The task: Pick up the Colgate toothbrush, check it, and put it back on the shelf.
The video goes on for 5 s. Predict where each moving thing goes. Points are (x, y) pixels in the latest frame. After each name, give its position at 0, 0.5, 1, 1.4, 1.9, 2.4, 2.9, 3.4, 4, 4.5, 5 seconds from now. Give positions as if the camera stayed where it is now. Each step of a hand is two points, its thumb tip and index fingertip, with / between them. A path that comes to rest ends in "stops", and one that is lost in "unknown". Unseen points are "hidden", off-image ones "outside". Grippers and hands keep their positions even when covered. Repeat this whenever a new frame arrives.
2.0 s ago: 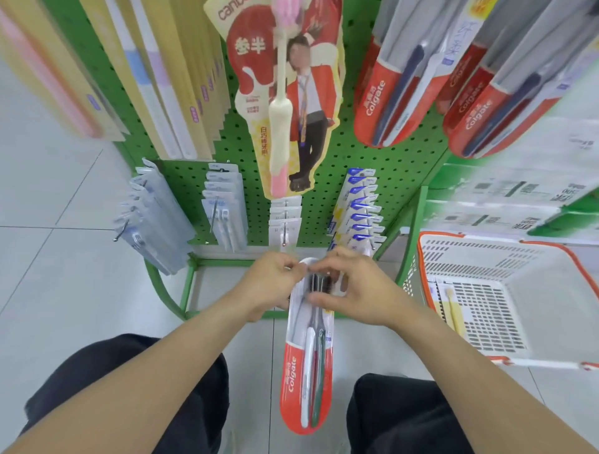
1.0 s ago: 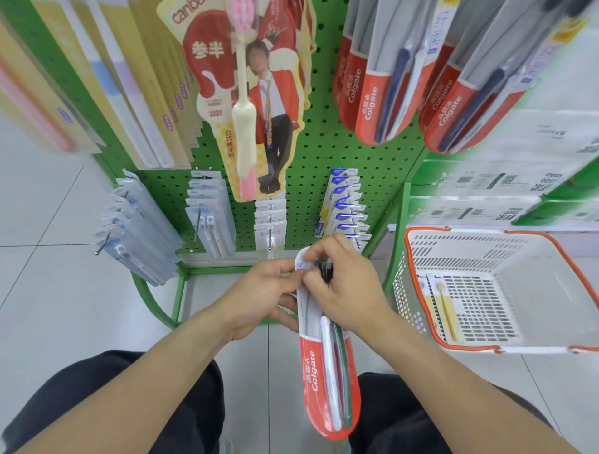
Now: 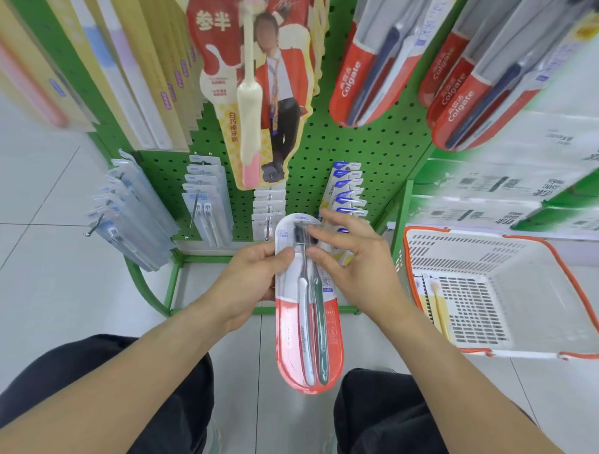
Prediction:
Colgate toothbrush pack, green and white brushes: (308, 301) (306, 301) (299, 286) (296, 282) (310, 280) (303, 263) (303, 256) (309, 247) (311, 228) (312, 226) (320, 218)
left hand: (293, 251)/(309, 253) (294, 252)/(305, 251) (302, 260)/(306, 246) (298, 253)/(304, 239) (309, 264)/(315, 253) (306, 261)/(306, 242) (306, 265)/(305, 246) (311, 284)/(311, 268) (308, 301)/(307, 252) (309, 297)/(290, 238) (317, 289)/(307, 233)
right hand: (309, 248)/(312, 227) (307, 249)/(316, 246) (304, 259)/(308, 258) (307, 254)/(298, 255) (314, 239)/(311, 251) (311, 250)/(312, 242) (312, 249)/(312, 237) (314, 248)/(312, 233) (311, 262)/(326, 233) (304, 279)/(322, 239) (315, 248)/(317, 240)

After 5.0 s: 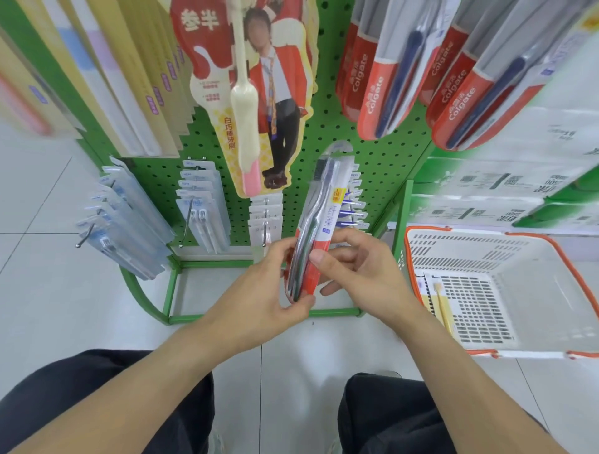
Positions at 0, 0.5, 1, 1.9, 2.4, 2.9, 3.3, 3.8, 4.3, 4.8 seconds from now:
Colgate toothbrush pack, green and white brushes: (318, 223) (299, 238) (310, 248) (312, 287) (315, 296) (304, 320) (304, 333) (294, 329) (294, 310) (330, 267)
left hand: (317, 297)/(306, 239) (295, 297)/(311, 260) (311, 316)/(317, 283) (301, 273)/(309, 285) (307, 285)/(306, 273) (301, 266)/(297, 289) (316, 278)/(299, 299) (299, 271)/(286, 295) (303, 260)/(294, 262) (302, 288)/(330, 258)
right hand: (313, 254)/(316, 245) (294, 290)/(325, 227) (312, 255)/(319, 258) (311, 312)/(309, 289) (314, 282)/(313, 288) (311, 278)/(323, 254) (316, 251)/(335, 270) (318, 250)/(320, 265) (327, 234)/(325, 254) (377, 213)/(364, 240)

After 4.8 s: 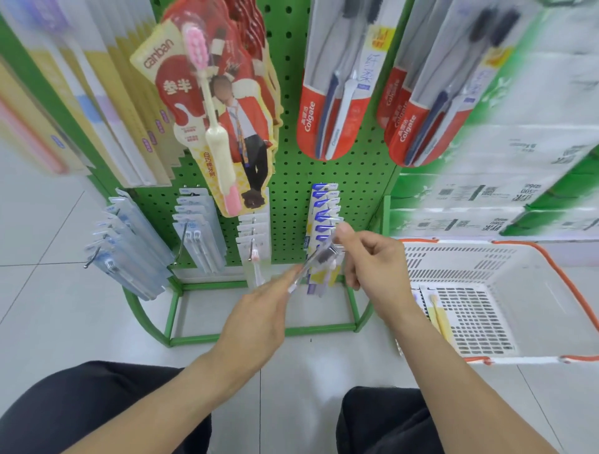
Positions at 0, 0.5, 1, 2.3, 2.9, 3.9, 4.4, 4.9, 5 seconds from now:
Colgate toothbrush pack, green and white brushes: (304, 273) (332, 194) (357, 110) (351, 92) (353, 79) (348, 68) stops
Colgate toothbrush pack, navy and white brushes: (456, 86) (456, 86) (456, 86) (456, 86) (456, 86) (412, 98) (335, 273) (284, 351) (284, 350)
left hand: (283, 295)/(306, 267) (317, 211)/(328, 177) (338, 133)/(328, 25) (331, 123)/(323, 31) (334, 102)/(322, 18) (364, 184)/(335, 127) (335, 240)/(338, 229) (288, 297)/(306, 293) (288, 277)/(301, 288)
right hand: (341, 224)/(333, 248) (336, 231)/(386, 165) (366, 131)/(423, 62) (360, 109)/(408, 53) (423, 123)/(490, 101) (437, 124)/(445, 101) (359, 266)/(357, 245) (298, 266)/(293, 266) (302, 253)/(305, 278)

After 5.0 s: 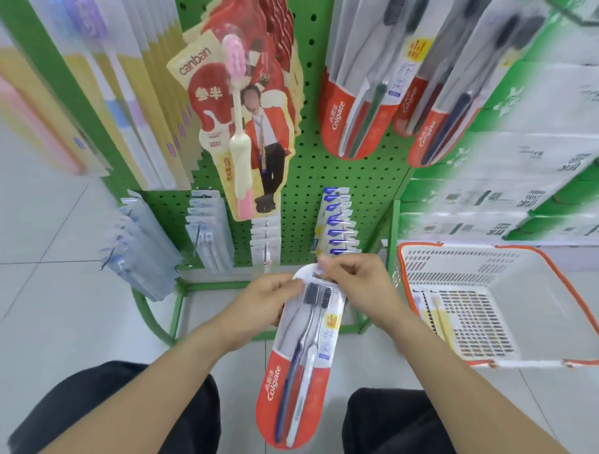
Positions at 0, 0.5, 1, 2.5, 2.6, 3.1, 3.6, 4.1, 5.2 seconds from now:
Colgate toothbrush pack, navy and white brushes: (300, 354) (290, 350) (293, 341) (300, 313) (301, 313) (301, 304) (300, 296) (292, 276) (310, 246)
left hand: (305, 281)/(318, 293) (313, 283)/(306, 302) (293, 271)/(301, 285) (293, 274)/(306, 269) (293, 273)/(306, 268) (284, 271)/(296, 265) (299, 267)/(298, 260) (294, 264)/(289, 249) (318, 309)/(309, 287)
right hand: (319, 258)/(322, 282) (309, 281)/(320, 295) (302, 286)/(303, 269) (310, 273)/(312, 247) (310, 273)/(312, 256) (305, 274)/(320, 246) (306, 280)/(300, 266) (301, 290)/(302, 283) (326, 286)/(321, 275)

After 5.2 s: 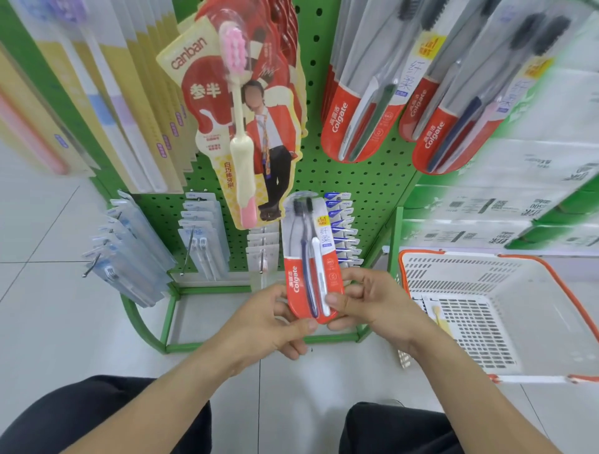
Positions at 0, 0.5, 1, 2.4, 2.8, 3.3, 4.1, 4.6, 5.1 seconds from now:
Colgate toothbrush pack, navy and white brushes: (311, 257) (303, 274) (300, 280) (325, 319) (311, 358) (321, 329) (347, 287) (460, 169) (530, 132)
left hand: (317, 324)/(308, 299) (315, 298)/(300, 280) (296, 295)/(306, 284) (319, 326)/(322, 295) (324, 302)/(311, 330) (347, 356)/(321, 265) (333, 294)/(340, 279) (481, 166)/(499, 50) (558, 124)/outside
right hand: (326, 300)/(321, 287) (313, 325)/(318, 310) (298, 344)/(327, 308) (320, 300)/(329, 278) (328, 285)/(349, 282) (347, 252)/(370, 282) (373, 263)/(400, 223) (526, 126)/(598, 46) outside

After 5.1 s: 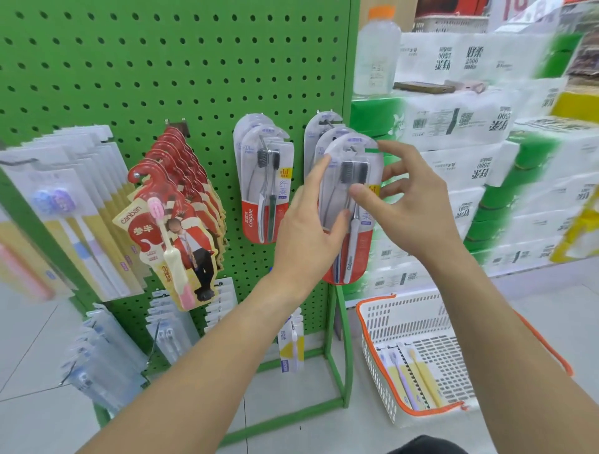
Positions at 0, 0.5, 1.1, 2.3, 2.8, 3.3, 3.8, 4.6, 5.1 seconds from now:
Colgate toothbrush pack, navy and pink brushes: (323, 150) (323, 150) (323, 150) (258, 405) (249, 433) (241, 423) (243, 408) (251, 395) (245, 382)
left hand: (347, 208)/(326, 154) (351, 214)/(331, 163) (346, 205)/(330, 155) (246, 344)/(261, 342) (243, 368)/(257, 360) (233, 362)/(245, 362) (238, 364)/(251, 343) (238, 362)/(246, 338) (233, 359)/(241, 338)
right hand: (356, 183)/(374, 142) (359, 190)/(375, 151) (353, 124)/(349, 114) (263, 326)/(257, 323) (252, 351)/(256, 348) (237, 391)/(236, 361) (245, 363)/(239, 357) (252, 347)/(251, 344) (248, 357)/(261, 334)

